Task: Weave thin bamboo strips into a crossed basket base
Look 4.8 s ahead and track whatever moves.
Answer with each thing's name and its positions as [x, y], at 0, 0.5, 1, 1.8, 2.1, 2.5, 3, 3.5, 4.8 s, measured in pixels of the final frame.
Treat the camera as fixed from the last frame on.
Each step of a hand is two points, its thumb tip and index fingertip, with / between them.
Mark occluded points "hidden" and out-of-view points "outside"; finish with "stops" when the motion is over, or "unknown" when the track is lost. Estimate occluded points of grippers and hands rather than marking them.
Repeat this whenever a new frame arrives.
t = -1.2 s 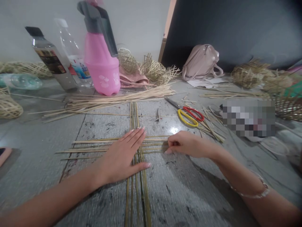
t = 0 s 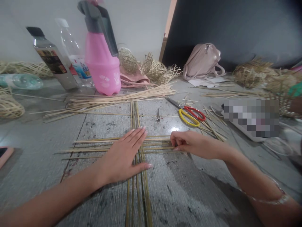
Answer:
left hand: [152, 167]/[149, 132] [151, 166]/[149, 133] [152, 167]/[147, 134] [152, 167]/[147, 134] [151, 167]/[148, 134] [153, 167]/[149, 133] [153, 159]/[150, 136] stops
right hand: [176, 148]/[176, 148] [176, 149]/[178, 145] [180, 147]/[184, 142] [181, 149]/[184, 142] [182, 146]/[184, 140] [180, 128]/[189, 131] [170, 147]/[177, 145] [166, 145]/[181, 147] [168, 141]/[175, 140]

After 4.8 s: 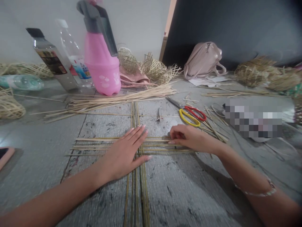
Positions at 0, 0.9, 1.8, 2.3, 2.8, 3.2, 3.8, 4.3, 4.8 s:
left hand: [152, 159]/[149, 132] [151, 158]/[148, 132] [151, 158]/[145, 125] [132, 134]/[141, 132] [134, 131]/[143, 132] [137, 131]/[145, 134] [139, 151]/[148, 132] [137, 151]/[148, 130] [141, 155]/[147, 130]
right hand: [168, 142]/[175, 141] [171, 126]/[172, 124] [147, 165]/[146, 133] stops

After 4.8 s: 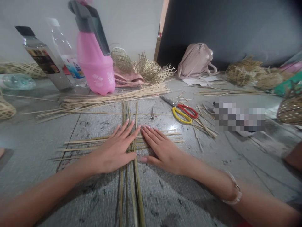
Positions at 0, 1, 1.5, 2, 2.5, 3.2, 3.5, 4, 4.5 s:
left hand: [135, 151]/[140, 127] [137, 157]/[141, 132] [133, 157]/[139, 128] [132, 152]/[140, 127] [132, 152]/[138, 127] [136, 147]/[144, 129] [137, 147]/[142, 134] [137, 148]/[141, 134] [137, 144]/[139, 130]
right hand: [139, 161]/[140, 130] [139, 161]/[140, 131] [137, 150]/[139, 129] stops

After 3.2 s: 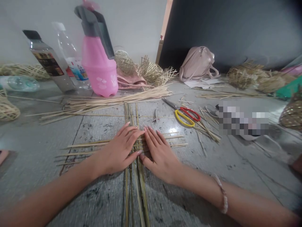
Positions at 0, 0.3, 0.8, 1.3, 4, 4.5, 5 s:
right hand: [140, 154]/[142, 131] [141, 155]/[142, 131] [141, 154]/[142, 131] [141, 155]/[142, 131] [124, 156]/[120, 136] [124, 156]/[120, 135] unknown

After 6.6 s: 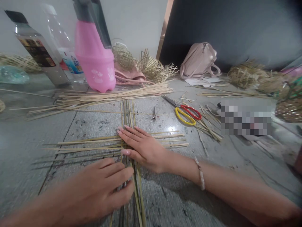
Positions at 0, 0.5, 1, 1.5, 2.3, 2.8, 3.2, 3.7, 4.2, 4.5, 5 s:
right hand: [121, 153]/[117, 133] [121, 155]/[117, 134] [120, 156]/[117, 133] [119, 156]/[118, 133] [119, 155]/[118, 133] [119, 155]/[118, 132] [119, 155]/[117, 133] [120, 155]/[119, 131] [123, 149]/[119, 131] [124, 147]/[119, 131] unknown

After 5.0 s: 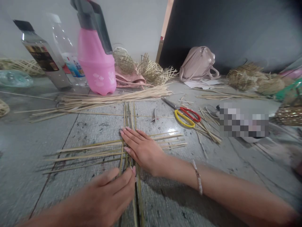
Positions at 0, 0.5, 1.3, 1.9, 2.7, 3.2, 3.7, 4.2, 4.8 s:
left hand: [128, 198]/[133, 188] [128, 205]/[134, 195] [129, 190]/[134, 180] [131, 202]/[135, 194] [132, 202]/[135, 195] [134, 194]/[138, 187] [123, 201]/[135, 186] [122, 186]/[133, 173] [124, 180]/[135, 171]

